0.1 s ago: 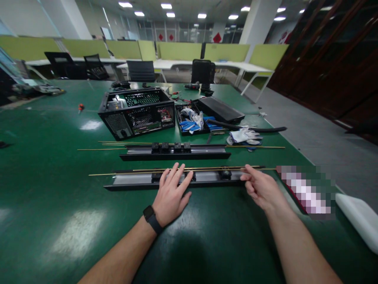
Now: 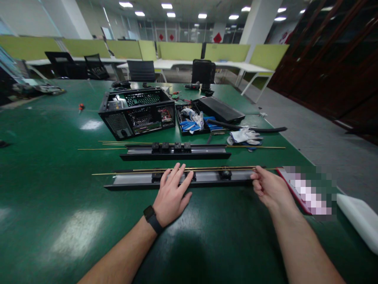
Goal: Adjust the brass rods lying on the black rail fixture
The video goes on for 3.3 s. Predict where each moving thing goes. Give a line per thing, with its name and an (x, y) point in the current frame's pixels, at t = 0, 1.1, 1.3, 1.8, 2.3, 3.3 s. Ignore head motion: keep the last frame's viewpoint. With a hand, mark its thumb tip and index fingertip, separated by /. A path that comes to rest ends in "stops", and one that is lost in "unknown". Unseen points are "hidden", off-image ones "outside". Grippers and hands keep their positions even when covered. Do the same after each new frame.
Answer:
long thin brass rod: (198, 170) (169, 172) (168, 172) (156, 172) (146, 173) (138, 173)
right hand: (252, 165)/(253, 170) (243, 164)/(244, 171) (245, 163)/(248, 170) (242, 164)/(243, 170) (241, 164)/(241, 171) (240, 165)/(239, 171)

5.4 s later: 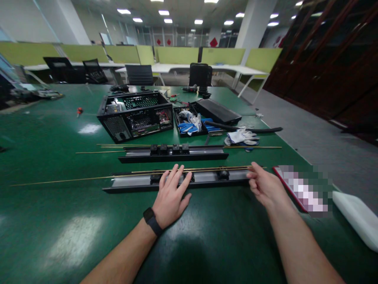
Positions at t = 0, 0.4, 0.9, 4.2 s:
long thin brass rod: (144, 174) (154, 173) (161, 173) (215, 171)
right hand: (250, 162)/(252, 168) (251, 165)/(251, 169) (247, 163)/(248, 169) (263, 165)/(267, 169)

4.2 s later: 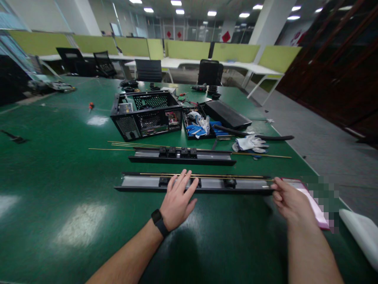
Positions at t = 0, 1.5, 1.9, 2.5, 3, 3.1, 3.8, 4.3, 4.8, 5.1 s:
long thin brass rod: (221, 177) (212, 177) (205, 178) (190, 177) (179, 176) (176, 177) (164, 177) (156, 177) (147, 178) (144, 178)
shorter brass rod: (204, 175) (204, 175) (190, 175) stops
right hand: (272, 177)/(276, 183) (256, 173)/(257, 181) (256, 174)/(255, 181) unknown

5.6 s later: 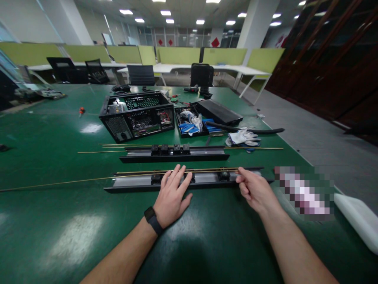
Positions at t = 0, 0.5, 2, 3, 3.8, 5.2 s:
long thin brass rod: (133, 176) (134, 176) (146, 175) hidden (147, 175) (149, 174)

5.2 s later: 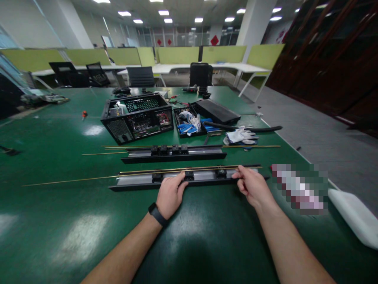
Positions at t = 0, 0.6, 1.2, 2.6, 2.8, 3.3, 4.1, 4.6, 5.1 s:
long thin brass rod: (149, 174) (150, 173) (153, 174) (153, 174) (153, 174) (153, 174) (154, 174) (155, 173) (161, 173)
left hand: (186, 182)/(187, 175) (189, 178)/(188, 175) (190, 179)/(191, 175) (192, 179)/(187, 173) (192, 179)/(186, 173) (194, 176)/(188, 173) (193, 177)/(185, 175) (196, 177)/(193, 168) (195, 178)/(194, 167)
right hand: (237, 164)/(238, 170) (237, 163)/(238, 170) (237, 163)/(238, 170) (237, 165)/(237, 170) (238, 164)/(238, 170) (237, 164)/(238, 170) (237, 163)/(239, 170) (245, 163)/(247, 169) (259, 163)/(260, 168)

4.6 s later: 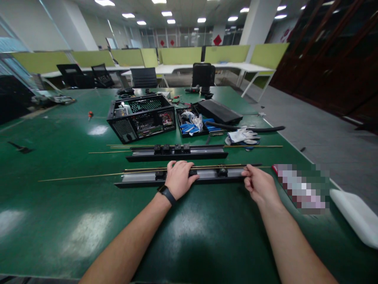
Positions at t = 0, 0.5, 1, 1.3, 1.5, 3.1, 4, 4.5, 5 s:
long thin brass rod: (158, 171) (164, 171) (168, 170) (171, 170) (172, 170) (178, 171) (189, 171) (192, 170) (197, 171)
left hand: (197, 175)/(195, 166) (197, 176)/(196, 165) (197, 187)/(197, 174) (196, 190)/(196, 175) (196, 191)/(197, 176) (195, 193)/(199, 177) (197, 191)/(197, 179) (197, 191)/(195, 173) (196, 191)/(195, 173)
right hand: (245, 162)/(247, 168) (260, 162)/(260, 168) (262, 164)/(261, 166) unknown

